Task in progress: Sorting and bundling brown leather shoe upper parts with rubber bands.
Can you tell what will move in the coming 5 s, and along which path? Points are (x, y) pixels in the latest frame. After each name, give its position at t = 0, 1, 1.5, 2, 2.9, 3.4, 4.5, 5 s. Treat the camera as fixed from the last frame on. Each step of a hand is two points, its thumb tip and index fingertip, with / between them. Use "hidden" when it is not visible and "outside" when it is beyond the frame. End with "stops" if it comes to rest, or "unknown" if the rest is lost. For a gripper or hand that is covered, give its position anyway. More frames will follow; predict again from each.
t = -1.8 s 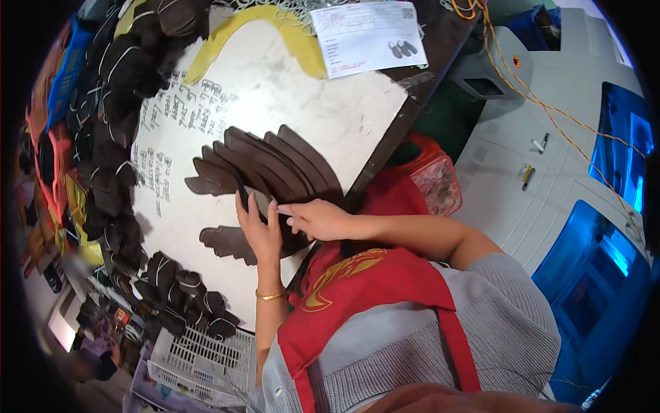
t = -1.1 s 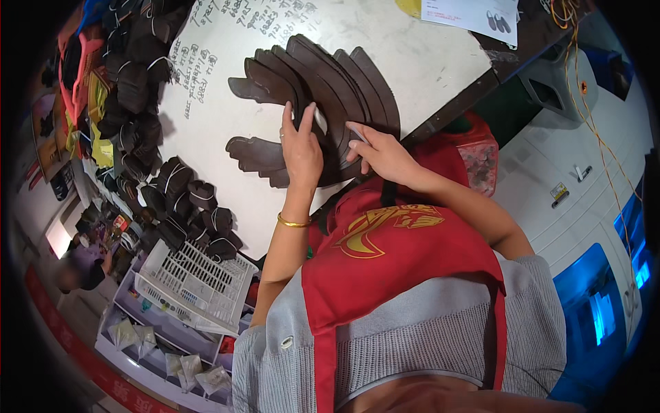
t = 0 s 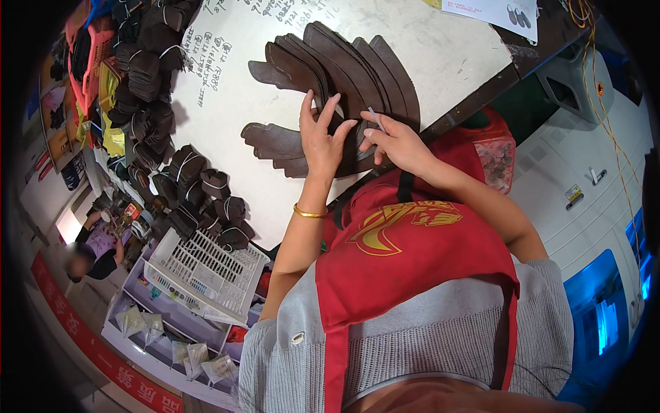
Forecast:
stack of brown leather shoe uppers: (322, 116) (318, 111) (318, 110) (322, 109) (258, 110) (247, 116) stops
bundle of brown leather shoe uppers: (369, 98) (369, 98) (369, 98) (369, 98) (369, 98) (369, 98) (357, 103) (356, 100)
small stack of brown leather shoe uppers: hidden hidden hidden hidden (343, 118) (335, 112) (322, 103) (322, 103)
thin silver marking pen: (376, 119) (352, 110) (354, 114) (357, 115) (370, 113) (365, 109) (384, 101) (384, 92)
left hand: (351, 122)/(337, 95) (332, 123)/(298, 96) (319, 115)/(300, 96) (327, 117)/(299, 96) (275, 117)/(250, 96) (338, 108)/(309, 91) (348, 97)/(330, 86) (347, 98)/(328, 86)
right hand: (368, 132)/(365, 116) (346, 123)/(344, 115) (348, 127)/(346, 117) (350, 128)/(348, 116) (363, 129)/(358, 115) (361, 124)/(356, 110) (381, 111)/(372, 99) (382, 100)/(372, 89)

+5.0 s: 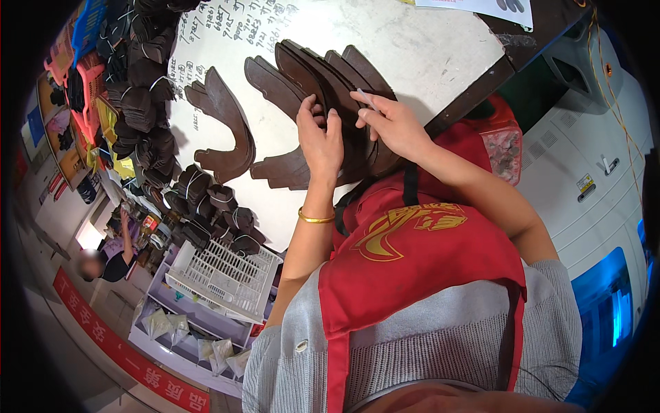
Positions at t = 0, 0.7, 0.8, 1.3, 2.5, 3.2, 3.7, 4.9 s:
stack of brown leather shoe uppers: (242, 138) (242, 138) (242, 138) (242, 138) (242, 138) (242, 138) (242, 138) (185, 203)
bundle of brown leather shoe uppers: (338, 114) (333, 110) (329, 109) (325, 110) (296, 190) (210, 190) (202, 171) (179, 215)
thin silver marking pen: (367, 101) (362, 103) (366, 101) (383, 101) (375, 121) (218, 155) (184, 156) hidden
left hand: (331, 111)/(312, 99) (336, 107)/(314, 98) (335, 107)/(313, 98) (330, 110)/(310, 98) (284, 178)/(307, 175) (219, 240)/(209, 224) (166, 194)/(164, 177) (157, 228)/(151, 202)
right hand: (364, 112)/(355, 99) (357, 117)/(349, 108) (359, 113)/(352, 104) (374, 113)/(366, 101) (365, 143)/(355, 134) (212, 191)/(221, 182) (203, 188)/(205, 165) (203, 90)/(195, 82)

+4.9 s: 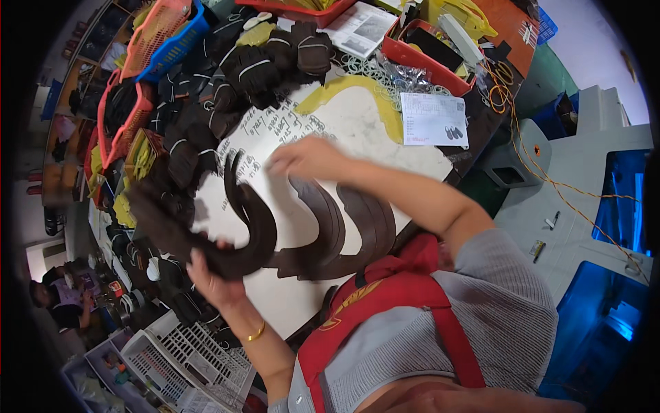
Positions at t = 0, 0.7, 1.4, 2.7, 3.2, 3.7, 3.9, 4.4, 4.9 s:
bundle of brown leather shoe uppers: (214, 256) (314, 310) (330, 344) (349, 379) (358, 380) (356, 374) (353, 373) (351, 374) (348, 378)
thin silver marking pen: hidden hidden hidden (326, 364) (335, 344) (370, 352) (371, 350) (370, 351) (360, 366)
left hand: (192, 254)/(193, 232) (289, 306)/(273, 290) (345, 368)/(331, 345) (357, 375)/(350, 369) (350, 389)/(346, 369) (374, 384)/(345, 364) (378, 382)/(341, 367) (374, 382)/(339, 367) (362, 384)/(336, 369)
right hand: (285, 164)/(276, 158) (343, 60)/(344, 63) (343, 347)/(334, 346) (339, 380)/(325, 365) (323, 348)/(328, 351) (361, 365)/(361, 366) (363, 362)/(362, 363) (361, 364)/(361, 365) (352, 381)/(353, 379)

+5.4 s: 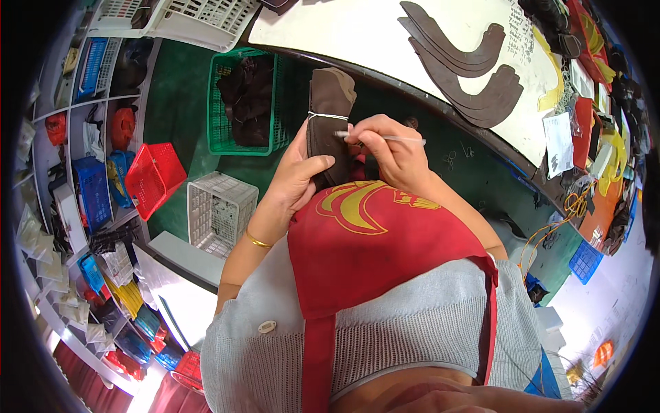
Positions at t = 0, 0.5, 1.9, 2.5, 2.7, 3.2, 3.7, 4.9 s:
bundle of brown leather shoe uppers: (329, 134) (218, 133) hidden hidden hidden hidden hidden hidden
small stack of brown leather shoe uppers: (462, 62) (462, 62) (452, 20) (454, 40) stops
thin silver marking pen: (382, 137) hidden (524, 93) (529, 100) stops
white rubber band: (328, 116) (189, 99) hidden hidden hidden hidden hidden hidden
left hand: (333, 161)/(335, 116) (182, 123)/(171, 109) (458, 30)/(464, 9) (439, 66)/(444, 50) (408, 100)/(407, 96) (463, 125)/(459, 122) (469, 170)/(459, 170) (527, 189)/(519, 183)
right hand: (359, 135)/(357, 136) (442, 116)/(429, 109) (518, 93)/(527, 88) (497, 121)/(492, 123) (477, 237)/(475, 239) (496, 255)/(494, 252) (525, 239)/(522, 233) (546, 195)/(539, 190)

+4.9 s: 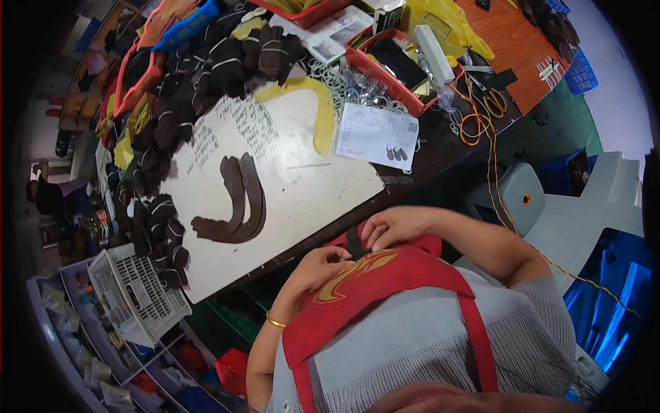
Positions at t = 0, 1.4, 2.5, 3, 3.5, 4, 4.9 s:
left hand: (351, 264)/(348, 260) (364, 246)/(350, 243) (370, 244)/(364, 225) (258, 323)/(268, 327) (315, 339)/(316, 340) (288, 331)/(283, 327) (294, 123)/(280, 111)
right hand: (376, 241)/(376, 235) (375, 240)/(377, 232) (384, 227)/(378, 226) (458, 187)/(456, 185) unknown

